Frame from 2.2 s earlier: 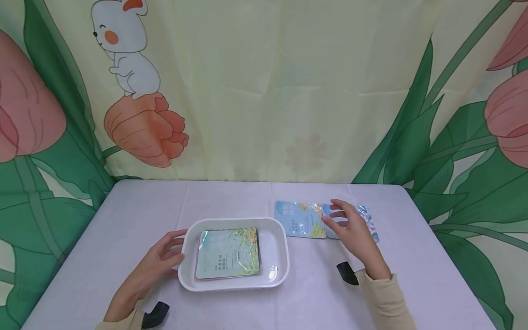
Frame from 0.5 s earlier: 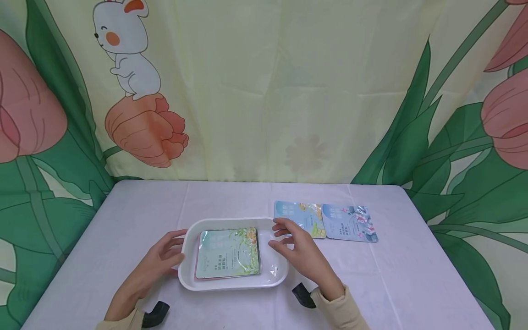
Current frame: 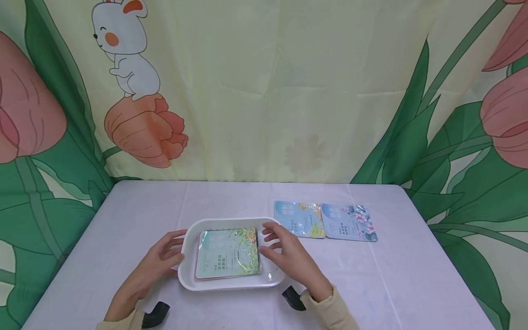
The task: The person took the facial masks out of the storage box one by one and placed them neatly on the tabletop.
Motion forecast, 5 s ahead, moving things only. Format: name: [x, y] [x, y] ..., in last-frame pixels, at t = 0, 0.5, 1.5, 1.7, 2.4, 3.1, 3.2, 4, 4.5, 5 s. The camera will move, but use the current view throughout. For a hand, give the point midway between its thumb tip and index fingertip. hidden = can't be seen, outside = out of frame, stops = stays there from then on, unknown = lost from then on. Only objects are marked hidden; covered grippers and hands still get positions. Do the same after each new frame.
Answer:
green floral facial mask packet: [228, 253] [228, 253] [228, 253] [228, 253] [222, 256] [220, 257] [220, 257] [227, 254] [235, 249] [243, 245]
right hand: [262, 239] [254, 244] [251, 250] [252, 250] [249, 252] [244, 251] [245, 250] [251, 241] [259, 237] [266, 234]

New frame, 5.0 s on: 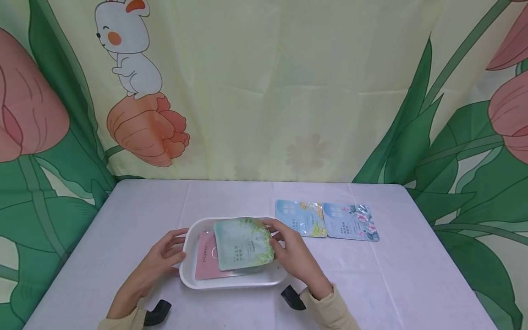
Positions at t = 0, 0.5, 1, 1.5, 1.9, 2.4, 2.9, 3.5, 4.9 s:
green floral facial mask packet: [244, 244] [254, 241] [264, 237] [277, 229] [288, 226] [300, 224] [309, 225] [325, 225] [315, 243]
right hand: [268, 233] [279, 231] [290, 226] [304, 221] [315, 218] [327, 217] [338, 219] [353, 218] [341, 233]

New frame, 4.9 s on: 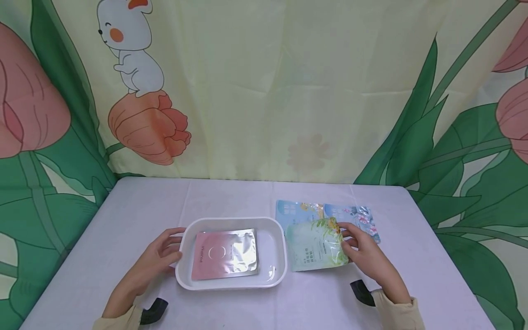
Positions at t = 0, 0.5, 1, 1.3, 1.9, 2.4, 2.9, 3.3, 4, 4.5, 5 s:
green floral facial mask packet: [316, 245] [314, 248] [310, 251] stops
right hand: [342, 236] [337, 241] [330, 246] [326, 247] [331, 246] [324, 239] [312, 233] [298, 233] [277, 234] [265, 239] [256, 246]

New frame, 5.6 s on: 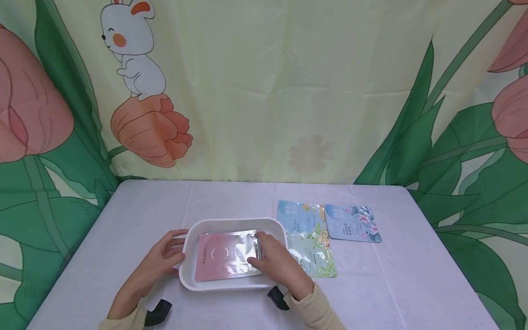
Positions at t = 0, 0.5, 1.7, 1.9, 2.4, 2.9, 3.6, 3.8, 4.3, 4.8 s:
pink and silver facial mask packet: [229, 255] [227, 256] [222, 259] [226, 256] [232, 255] [237, 251] [247, 243] [253, 242] [263, 238] [278, 231]
right hand: [254, 249] [251, 253] [251, 248] [254, 245] [258, 240] [264, 236] [276, 230] [281, 229] [292, 226] [308, 222]

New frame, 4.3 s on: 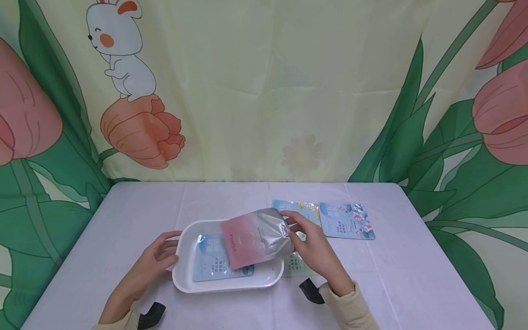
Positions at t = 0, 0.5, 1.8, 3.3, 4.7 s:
pink and silver facial mask packet: [257, 237] [273, 231] [304, 225] [338, 230] [356, 249]
right hand: [285, 226] [301, 221] [337, 216] [370, 222] [388, 239]

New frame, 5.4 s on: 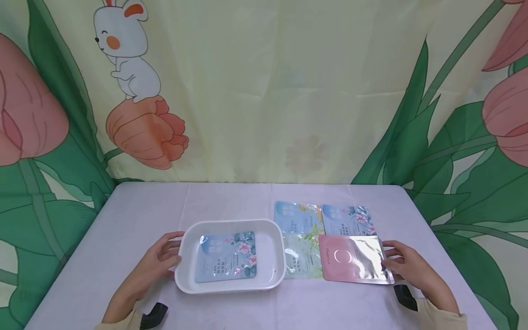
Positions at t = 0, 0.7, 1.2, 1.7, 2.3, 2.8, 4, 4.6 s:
right hand: [385, 253] [385, 254] [381, 247] [363, 236] [342, 227] [324, 228] [285, 233] [267, 240]

